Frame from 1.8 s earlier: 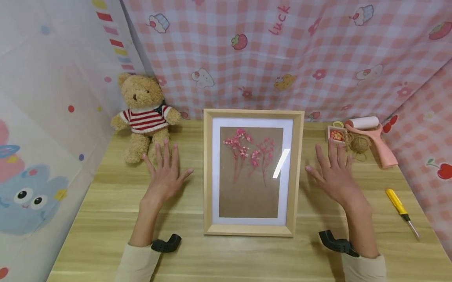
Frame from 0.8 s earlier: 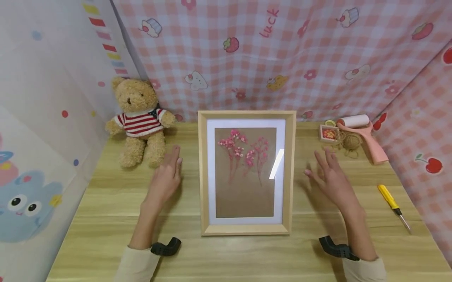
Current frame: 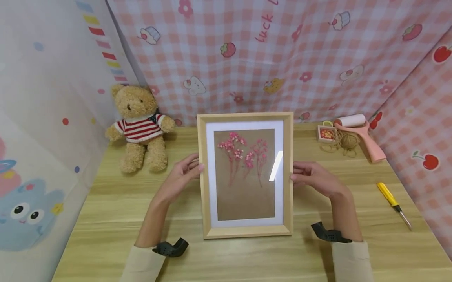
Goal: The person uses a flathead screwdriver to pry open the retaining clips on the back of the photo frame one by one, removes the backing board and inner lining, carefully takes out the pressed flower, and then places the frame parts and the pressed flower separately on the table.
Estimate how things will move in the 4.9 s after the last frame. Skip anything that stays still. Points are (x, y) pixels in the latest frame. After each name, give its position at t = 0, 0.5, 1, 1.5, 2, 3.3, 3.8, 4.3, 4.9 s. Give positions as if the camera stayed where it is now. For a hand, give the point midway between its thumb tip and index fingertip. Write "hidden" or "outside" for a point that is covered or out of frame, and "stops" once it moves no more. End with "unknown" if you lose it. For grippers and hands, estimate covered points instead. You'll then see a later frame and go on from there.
wooden photo frame: (246, 175) (246, 173) (246, 170) (246, 167) (247, 163) (255, 167) (249, 170) (245, 175) (242, 182)
left hand: (203, 159) (204, 159) (202, 158) (201, 158) (200, 158) (205, 155) (194, 157) (183, 159) (191, 168)
right hand: (283, 170) (281, 172) (282, 171) (284, 172) (287, 171) (283, 152) unknown

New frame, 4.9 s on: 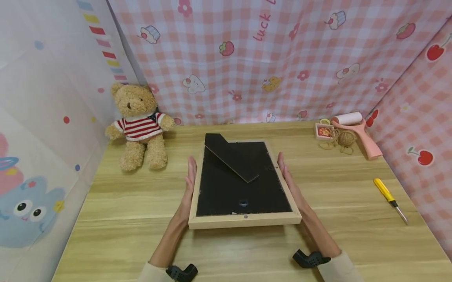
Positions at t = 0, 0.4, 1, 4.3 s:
yellow-handled flathead screwdriver: (389, 199) (389, 199) (389, 199) (371, 182)
left hand: (190, 166) (193, 167) (200, 167) (206, 165)
right hand: (280, 159) (275, 160) (269, 160) (363, 183)

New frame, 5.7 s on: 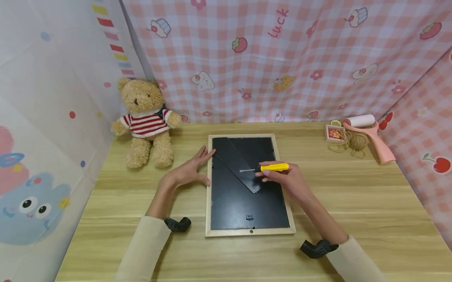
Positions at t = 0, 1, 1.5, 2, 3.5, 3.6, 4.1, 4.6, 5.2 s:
yellow-handled flathead screwdriver: (266, 168) (233, 164) (232, 162) (231, 161) (220, 158) (219, 158) (215, 157) (291, 143) (287, 143)
left hand: (213, 164) (214, 164) (214, 164) (214, 164) (214, 164) (214, 164) (213, 165) (213, 164) (209, 180)
right hand: (260, 166) (229, 163) (227, 162) (225, 162) (215, 161) (214, 161) (212, 161) (275, 144) (275, 142)

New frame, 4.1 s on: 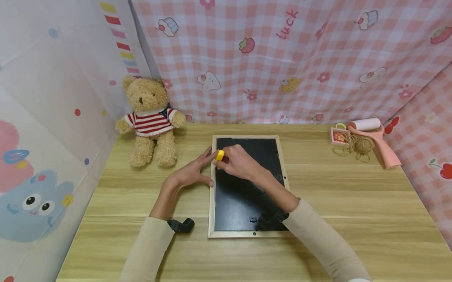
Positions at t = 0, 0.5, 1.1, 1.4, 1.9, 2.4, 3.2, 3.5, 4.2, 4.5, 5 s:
wooden photo frame: (249, 185) (249, 185) (249, 185) (251, 184) (254, 185) (256, 180) (264, 174) (267, 171) stops
yellow-handled flathead screwdriver: (220, 157) (297, 145) (292, 144) (285, 140) (297, 144) (319, 157) (329, 185) (330, 194) (344, 182) (305, 175) (246, 162)
left hand: (217, 165) (217, 165) (212, 181) (216, 207) (216, 208) (204, 185) (218, 175) (219, 167) (219, 168) (221, 170) (220, 172)
right hand: (216, 161) (280, 146) (279, 143) (273, 138) (284, 144) (305, 159) (315, 186) (316, 194) (324, 181) (297, 163) (242, 162)

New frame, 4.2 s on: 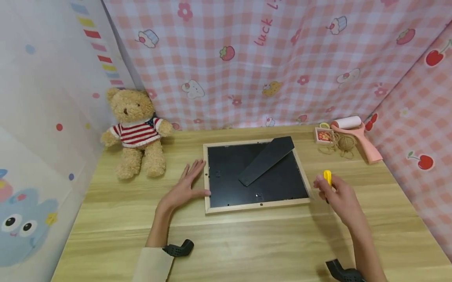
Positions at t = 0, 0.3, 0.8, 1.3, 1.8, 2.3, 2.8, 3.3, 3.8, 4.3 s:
yellow-handled flathead screwdriver: (328, 179) (290, 174) (233, 166) (229, 171) (227, 171) (221, 166) (210, 166) (203, 167) (236, 152) (315, 143)
left hand: (208, 173) (210, 175) (209, 177) (209, 177) (209, 177) (209, 177) (209, 177) (210, 178) (209, 177) (209, 182)
right hand: (309, 180) (282, 164) (230, 166) (223, 171) (221, 171) (215, 168) (207, 170) (202, 171) (230, 153) (297, 142)

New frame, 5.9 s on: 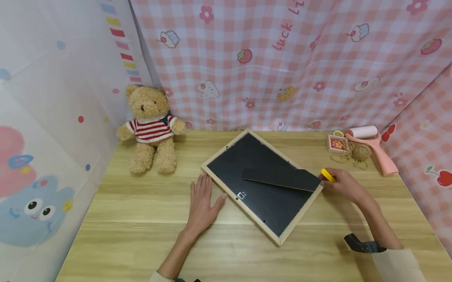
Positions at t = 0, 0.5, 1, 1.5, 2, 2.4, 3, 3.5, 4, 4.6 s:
yellow-handled flathead screwdriver: (330, 177) (327, 192) (320, 213) (316, 226) (312, 168) (271, 146) (249, 150) (248, 150) (241, 149) (242, 147)
left hand: (217, 183) (223, 181) (223, 173) (224, 168) (226, 182) stops
right hand: (314, 179) (313, 197) (308, 218) (302, 226) (300, 162) (265, 144) (244, 149) (242, 149) (236, 149) (236, 148)

